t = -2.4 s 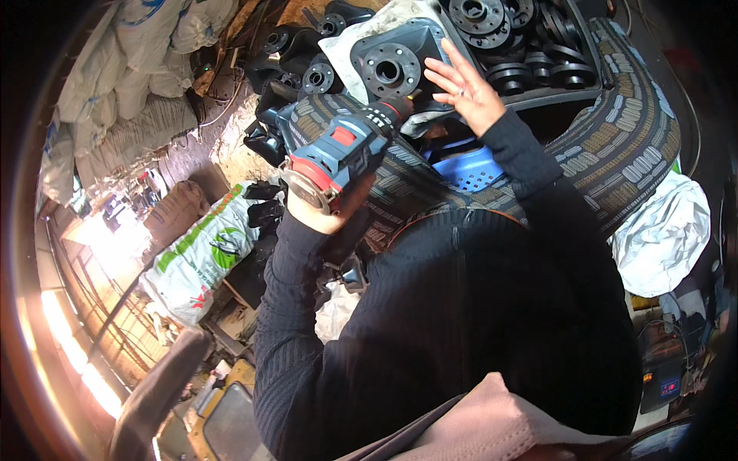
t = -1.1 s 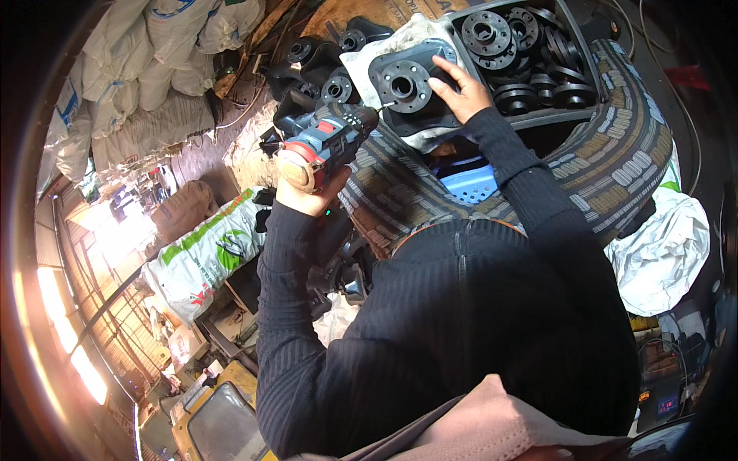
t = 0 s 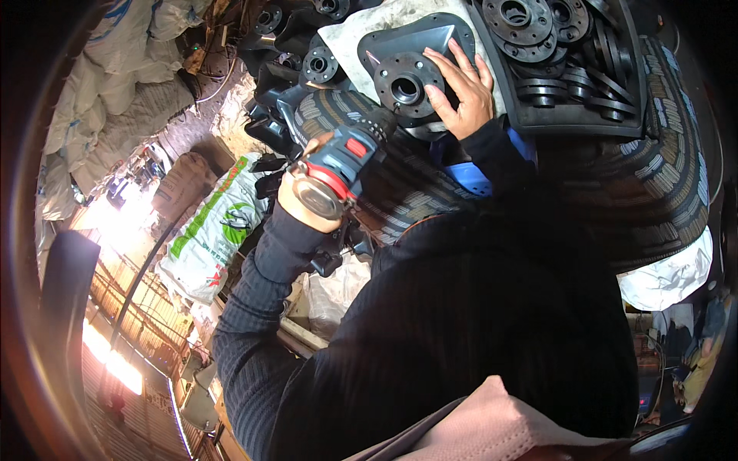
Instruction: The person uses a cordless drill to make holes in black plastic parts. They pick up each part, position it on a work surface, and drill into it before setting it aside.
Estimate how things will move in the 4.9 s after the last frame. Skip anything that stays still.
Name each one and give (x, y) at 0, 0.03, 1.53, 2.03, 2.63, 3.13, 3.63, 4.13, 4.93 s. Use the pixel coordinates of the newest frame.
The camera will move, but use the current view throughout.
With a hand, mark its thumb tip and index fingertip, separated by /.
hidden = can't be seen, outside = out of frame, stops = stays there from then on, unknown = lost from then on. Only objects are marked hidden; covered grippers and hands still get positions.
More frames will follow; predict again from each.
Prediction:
blue and red cordless drill: (341, 161) (339, 160) (397, 231) stops
black plastic horn with flange: (413, 67) (412, 67) (269, 128) (290, 126) stops
black plastic horn: hidden hidden (308, 190) (308, 173) (321, 173) (270, 230) (404, 70) (413, 82) (408, 107)
round black flange with holes: hidden hidden hidden hidden hidden outside outside (426, 40) (390, 89)
left hand: (346, 170)/(358, 148) (349, 172)/(360, 150) (288, 113)/(302, 111) (320, 167)/(314, 173) (332, 187)/(322, 192) (271, 242)/(267, 241) (409, 107)/(432, 91) (364, 204)/(348, 187) (363, 188)/(351, 172)
right hand: (429, 90)/(430, 59) (429, 90)/(430, 59) (474, 73)/(467, 33) (690, 131)/(700, 110) unknown

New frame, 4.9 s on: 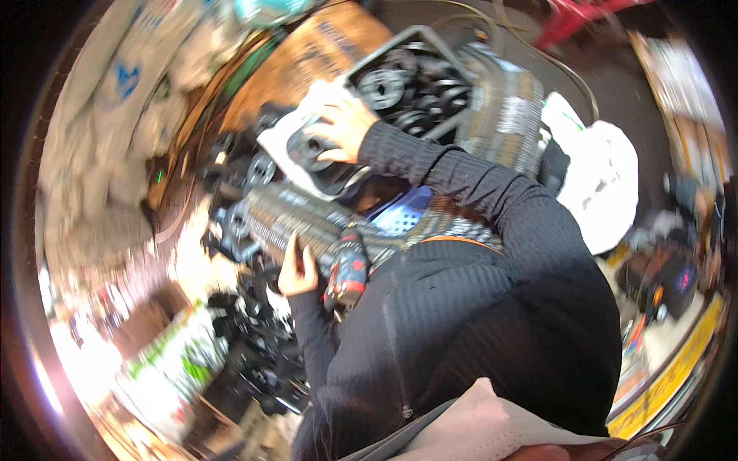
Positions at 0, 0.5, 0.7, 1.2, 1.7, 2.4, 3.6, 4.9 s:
black plastic horn: (323, 159) (334, 147) stops
left hand: (304, 250)/(292, 236) (292, 255)/(281, 239) (288, 261)/(279, 245) (301, 262)/(289, 249) (366, 212)/(369, 201) (400, 216)/(397, 215) (266, 194)/(264, 189) (231, 230)/(233, 234)
right hand: (321, 152)/(310, 130) (510, 156)/(508, 152) (494, 151)/(494, 144) (510, 173)/(509, 164) (513, 185)/(511, 176) (525, 204)/(524, 197) (497, 189)/(496, 182) (442, 209)/(435, 205)

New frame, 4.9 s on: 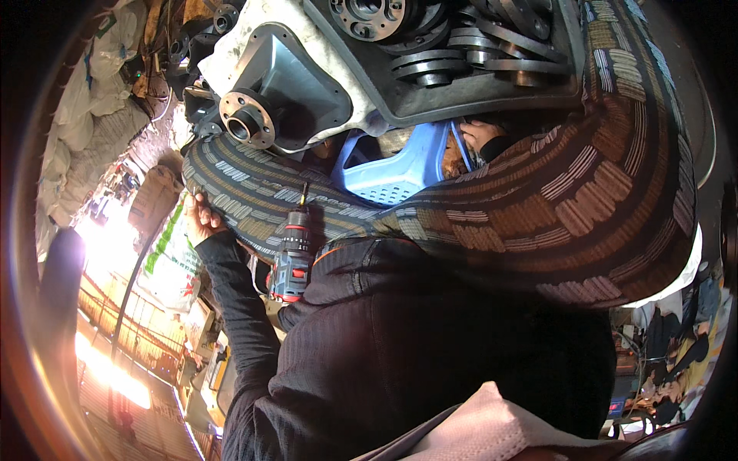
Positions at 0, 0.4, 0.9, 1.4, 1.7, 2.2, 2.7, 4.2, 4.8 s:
blue and red cordless drill: (292, 259) (292, 259) (292, 259) (292, 259) (292, 259) (292, 259) (292, 259) (292, 259) (273, 240)
round black flange with holes: (246, 120) (246, 120) (246, 120) (246, 120) (262, 95) (275, 82) (240, 123) (266, 96) (263, 102)
left hand: (188, 199)/(192, 196) (184, 214)/(187, 212) (189, 208)/(190, 204) (234, 111)/(235, 105) (248, 72)/(249, 71) (264, 60)/(265, 64) (230, 108)/(237, 100) (221, 159)/(210, 138) (284, 224)/(283, 195)
right hand: (463, 141)/(458, 131) (459, 131)/(456, 124) (461, 118)/(461, 114) (583, 156)/(576, 154) (706, 226)/(700, 218) (336, 44)/(343, 53) (271, 91)/(296, 78) (288, 75)/(318, 59) (283, 81)/(315, 67)

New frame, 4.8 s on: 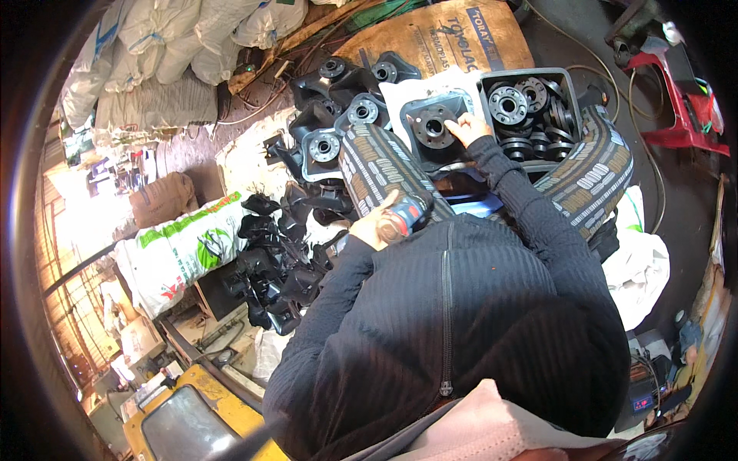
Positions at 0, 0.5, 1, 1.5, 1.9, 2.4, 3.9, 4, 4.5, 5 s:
blue and red cordless drill: (400, 217) (368, 145) (376, 126) (376, 120) (377, 122) (386, 111) (408, 200) (408, 198) (424, 210) (401, 175)
handful of small screws: hidden hidden hidden hidden hidden hidden (478, 166) (476, 167) (463, 172) (453, 165)
left hand: (396, 219)/(402, 199) (376, 167)/(359, 149) (380, 153)/(366, 128) (385, 147)/(370, 127) (376, 144)/(372, 119) (383, 141)/(383, 121) (417, 219)/(421, 192) (415, 218)/(420, 190) (413, 222)/(415, 188) (375, 176)/(396, 162)
right hand: (444, 125)/(458, 129) (446, 126)/(459, 133) (444, 126)/(459, 135) (444, 127)/(457, 136) (445, 128)/(458, 135) (442, 129)/(457, 137) (474, 148)/(463, 140) (470, 148)/(461, 141) (459, 158)/(447, 152) (455, 153)/(442, 146)

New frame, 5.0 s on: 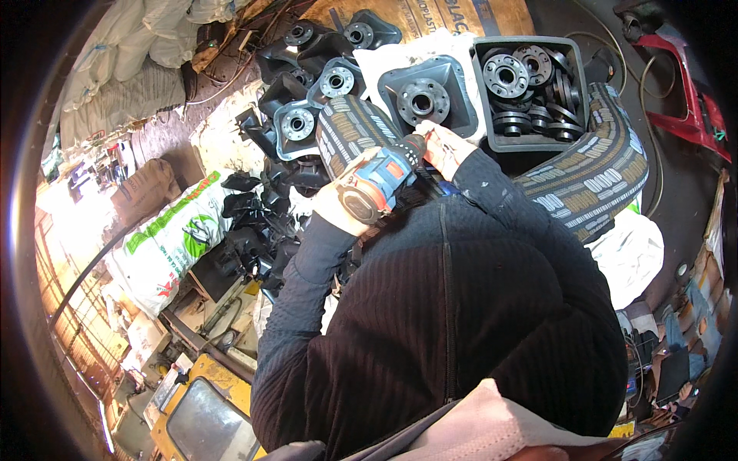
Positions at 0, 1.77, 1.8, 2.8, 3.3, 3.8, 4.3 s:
blue and red cordless drill: (381, 179) (381, 172) (387, 175) (378, 186) (385, 183) (377, 152) (388, 132)
handful of small screws: (439, 143) (469, 136) (467, 139) (460, 153) (457, 154) hidden hidden
left hand: (351, 172)/(374, 153) (390, 198)/(377, 165) (395, 205)/(386, 169) (390, 209)/(389, 187) (383, 215)/(378, 177) (386, 182)/(372, 157) (378, 157)/(379, 140)
right hand: (442, 130)/(427, 122) (461, 117)/(452, 109) (464, 122)/(452, 111) (453, 135)/(442, 128) (448, 134)/(437, 135) (460, 113)/(454, 114) (436, 97)/(438, 102)

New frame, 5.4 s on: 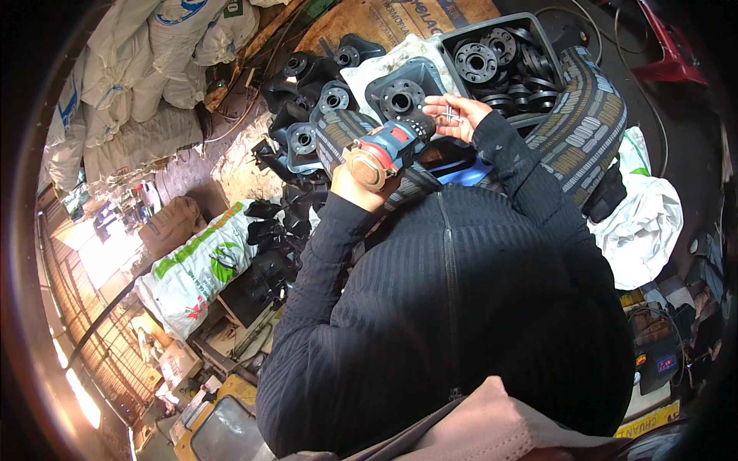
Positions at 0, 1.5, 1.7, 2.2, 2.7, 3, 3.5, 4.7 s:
blue and red cordless drill: (387, 150) (370, 150) (358, 127) (358, 111) (351, 122) (364, 127) (398, 200) (398, 200)
black plastic horn: (406, 95) (406, 95) (406, 95) (406, 95) (406, 95) (403, 97) (375, 97) (334, 134)
round black flange with holes: (402, 100) (402, 100) (402, 100) (401, 111) (394, 125) (397, 109) (396, 82) (333, 116)
left hand: (396, 174)/(388, 148) (381, 171)/(367, 142) (368, 144)/(356, 126) (363, 122)/(359, 107) (364, 133)/(359, 119) (370, 147)/(357, 129) (357, 178)/(354, 153) (360, 227)/(358, 232)
right hand: (448, 94)/(429, 102) (442, 102)/(434, 104) (430, 96)/(431, 99) (413, 111)/(420, 113) (412, 115)/(418, 121) (411, 103)/(417, 105) (404, 90)/(409, 100) (550, 65)/(558, 63)

